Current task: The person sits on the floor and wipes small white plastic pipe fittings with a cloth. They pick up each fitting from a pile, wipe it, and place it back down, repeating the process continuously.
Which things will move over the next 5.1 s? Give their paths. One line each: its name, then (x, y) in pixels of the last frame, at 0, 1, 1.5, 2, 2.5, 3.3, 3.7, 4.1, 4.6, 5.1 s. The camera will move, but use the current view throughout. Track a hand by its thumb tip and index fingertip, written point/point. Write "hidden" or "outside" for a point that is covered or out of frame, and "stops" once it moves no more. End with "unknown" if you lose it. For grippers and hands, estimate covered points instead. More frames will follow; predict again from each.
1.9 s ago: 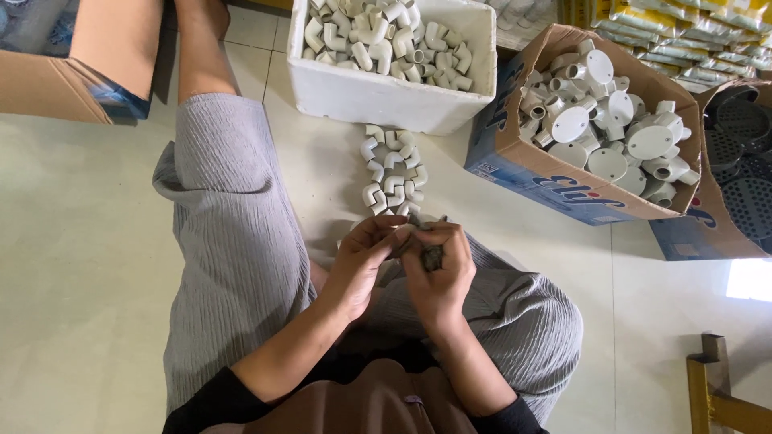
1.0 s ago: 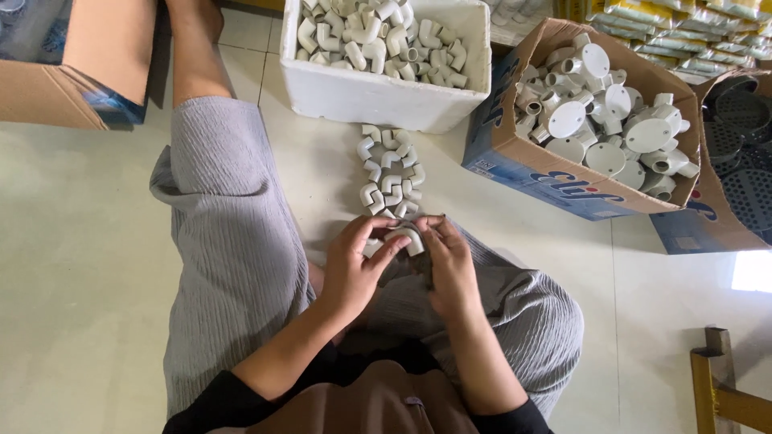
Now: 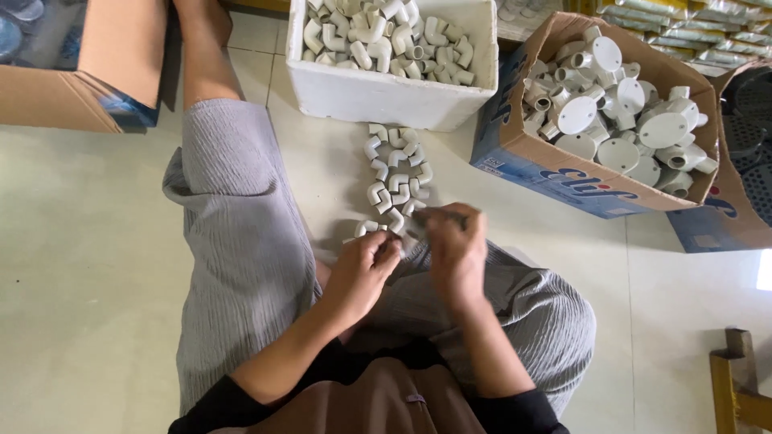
grey cloth: (434, 219) (440, 227) (398, 198) (410, 226) (429, 233) (412, 218) (409, 221) (403, 216) (406, 225) (428, 224)
white plastic elbow fitting: hidden (376, 198) (391, 200) (389, 214) (410, 211) (391, 210) (386, 204) (384, 211) (382, 217) (423, 181)
left hand: (399, 243)/(400, 251) (385, 202)/(373, 201) (394, 206)/(391, 200) (394, 222)/(389, 214) (397, 216)/(397, 210) (385, 215)/(381, 218) (393, 214)/(383, 199) (397, 213)/(385, 198) (386, 226)/(378, 216) (405, 189)/(413, 173)
right hand: (433, 222)/(428, 222) (445, 213)/(447, 207) (398, 188)/(394, 187) (387, 219)/(389, 212) (424, 193)/(406, 238) (407, 197)/(394, 189) (417, 197)/(399, 188) (397, 216)/(395, 197) (393, 218)/(386, 198) (431, 200)/(416, 214)

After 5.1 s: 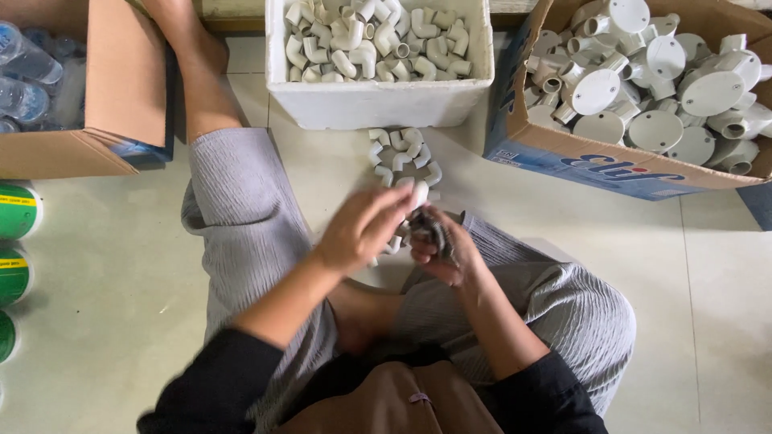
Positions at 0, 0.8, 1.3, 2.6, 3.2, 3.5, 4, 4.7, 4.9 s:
grey cloth: (431, 231) (445, 210) (409, 234) (398, 231) (385, 245) (390, 244) (399, 241) (373, 250) (363, 242)
white plastic elbow fitting: hidden (364, 225) (393, 226) (375, 233) (363, 218) (383, 233) (386, 233) (373, 244) (370, 247)
left hand: (397, 201)/(400, 185) (377, 243)/(368, 237) (398, 228)/(394, 229) (366, 216)/(377, 224) (349, 208)/(372, 230) (377, 216)/(400, 241) (402, 232)/(397, 241) (371, 227)/(377, 257) (364, 228)/(356, 258)
right hand: (432, 205)/(418, 222) (452, 192)/(446, 196) (406, 220)/(411, 197) (389, 243)/(383, 221) (384, 248)/(385, 248) (394, 238)/(380, 214) (403, 229)/(398, 215) (371, 249)/(369, 241) (367, 264)/(358, 255)

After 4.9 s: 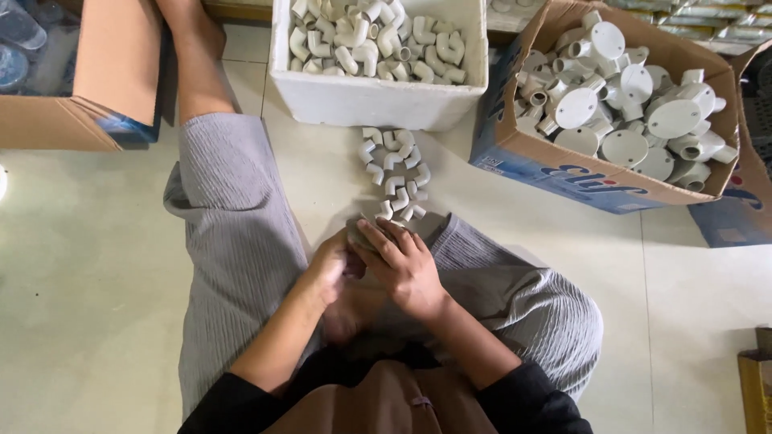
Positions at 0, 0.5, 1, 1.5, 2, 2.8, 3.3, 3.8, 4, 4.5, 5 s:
grey cloth: (362, 234) (373, 271) (405, 291) (427, 241) (402, 248) (414, 252) (429, 232) (413, 235) (410, 242) (380, 249) (404, 244)
white plastic elbow fitting: (367, 240) (358, 248) (374, 206) hidden hidden hidden hidden hidden hidden hidden hidden
white plastic elbow fitting: hidden hidden hidden hidden hidden hidden (385, 213) (398, 240) (395, 242) (382, 232) (379, 240)
left hand: (359, 223)/(349, 252) (347, 228)/(356, 266) (344, 198)/(356, 184) (441, 219)/(417, 216) (391, 241)/(385, 235) (412, 270)/(418, 290) (390, 228)/(378, 214) (400, 246)/(396, 241) (394, 244)/(395, 240) (365, 240)/(383, 244) (372, 247)/(391, 246)
right hand: (365, 255)/(356, 246) (355, 259)/(369, 253) (398, 256)/(381, 297) (441, 238)/(436, 207) (447, 238)/(457, 228) (421, 237)/(416, 227) (423, 238)/(428, 213) (418, 227)/(413, 222) (412, 239)/(411, 222) (376, 264)/(375, 258) (384, 255)/(384, 236)

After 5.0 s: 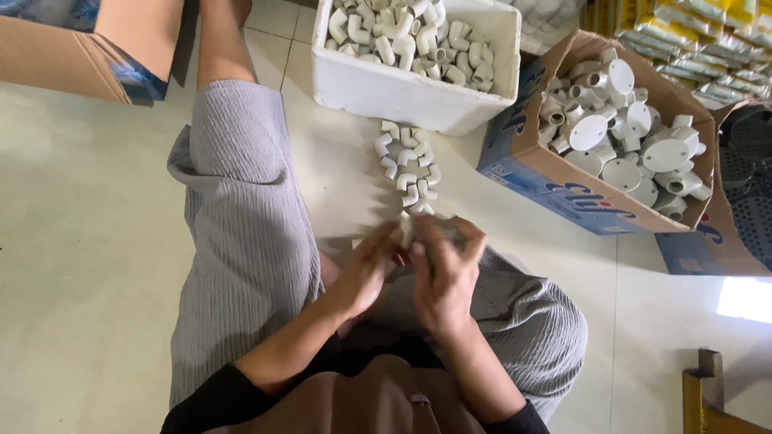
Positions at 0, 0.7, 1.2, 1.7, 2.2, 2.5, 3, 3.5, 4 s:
grey cloth: (439, 234) (426, 239) (423, 243) (432, 251) (435, 242) (426, 253) (442, 228) (414, 244) (442, 242)
white plastic elbow fitting: (403, 229) (408, 243) (399, 224) (413, 237) (410, 223) (411, 224) (415, 243) (398, 241) (407, 236)
left hand: (397, 235)/(413, 237) (404, 242)/(414, 252) (381, 223)/(397, 240) (394, 229)/(408, 255) (411, 228)/(403, 211) (424, 237)/(412, 213) (413, 228)/(423, 222) (396, 225)/(405, 259) (394, 222)/(388, 261)
right hand: (417, 243)/(420, 224) (422, 227)/(408, 224) (406, 248)/(398, 230) (425, 246)/(416, 224) (406, 246)/(426, 226) (401, 247)/(414, 235) (435, 239)/(428, 207) (395, 257)/(414, 222) (428, 260)/(444, 214)

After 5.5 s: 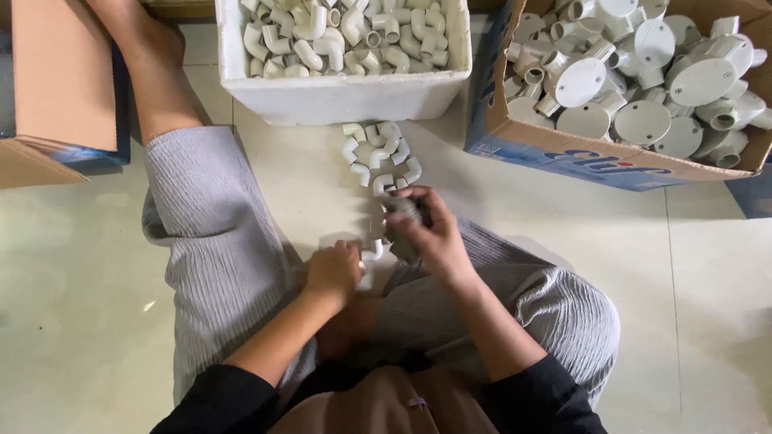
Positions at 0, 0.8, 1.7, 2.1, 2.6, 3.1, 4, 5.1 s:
grey cloth: (404, 224) (355, 250) (401, 282) (403, 277) (388, 241) (377, 240) (394, 223) (371, 235)
white plastic elbow fitting: (358, 264) hidden (375, 241) (378, 243) (344, 252) (355, 240) (368, 191) hidden
left hand: (359, 270)/(350, 261) (334, 236)/(348, 250) (372, 254)/(375, 237) (368, 247)/(371, 232) (358, 240)/(363, 234) (351, 237)/(357, 236) (383, 147)/(380, 226) (362, 233)/(376, 242)
right hand: (390, 223)/(397, 194) (349, 252)/(350, 225) (387, 244)/(377, 261) (393, 240)/(376, 252) (396, 239)/(385, 204) (353, 263)/(367, 223) (392, 226)/(389, 206) (363, 250)/(349, 229)

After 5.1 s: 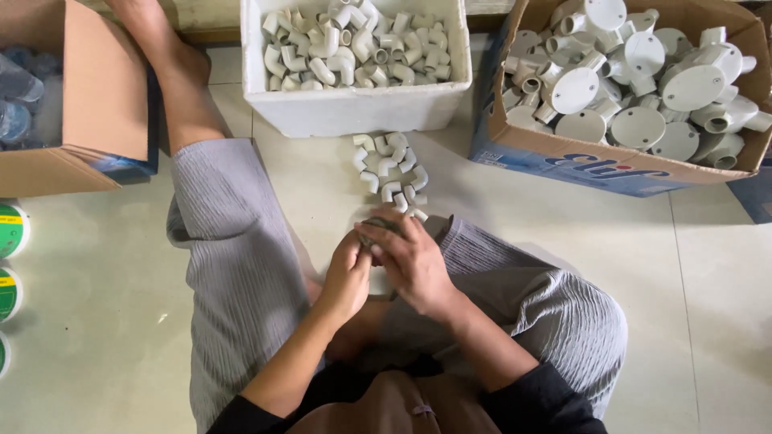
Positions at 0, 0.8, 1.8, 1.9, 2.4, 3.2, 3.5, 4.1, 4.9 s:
grey cloth: (379, 231) (416, 251) (405, 232) (402, 234) (406, 233) (407, 229) (409, 240) (465, 208) (390, 226)
white plastic elbow fitting: hidden (392, 234) (386, 234) (377, 226) (356, 203) (379, 227) (380, 234) (381, 15) hidden
white plastic elbow fitting: hidden hidden hidden hidden (382, 206) (382, 206) (382, 206) (382, 206) (380, 241)
left hand: (370, 233)/(383, 241) (393, 251)/(384, 242) (393, 244)/(388, 230) (387, 240)/(380, 229) (360, 212)/(367, 204) (387, 237)/(372, 204) (387, 243)/(370, 212) (394, 56)/(388, 51) (393, 239)/(395, 240)
right hand: (371, 246)/(358, 226) (406, 219)/(397, 231) (399, 229)/(388, 215) (392, 231)/(390, 224) (405, 221)/(400, 224) (400, 222)/(392, 210) (392, 229)/(382, 224) (460, 204)/(456, 188) (388, 233)/(388, 221)

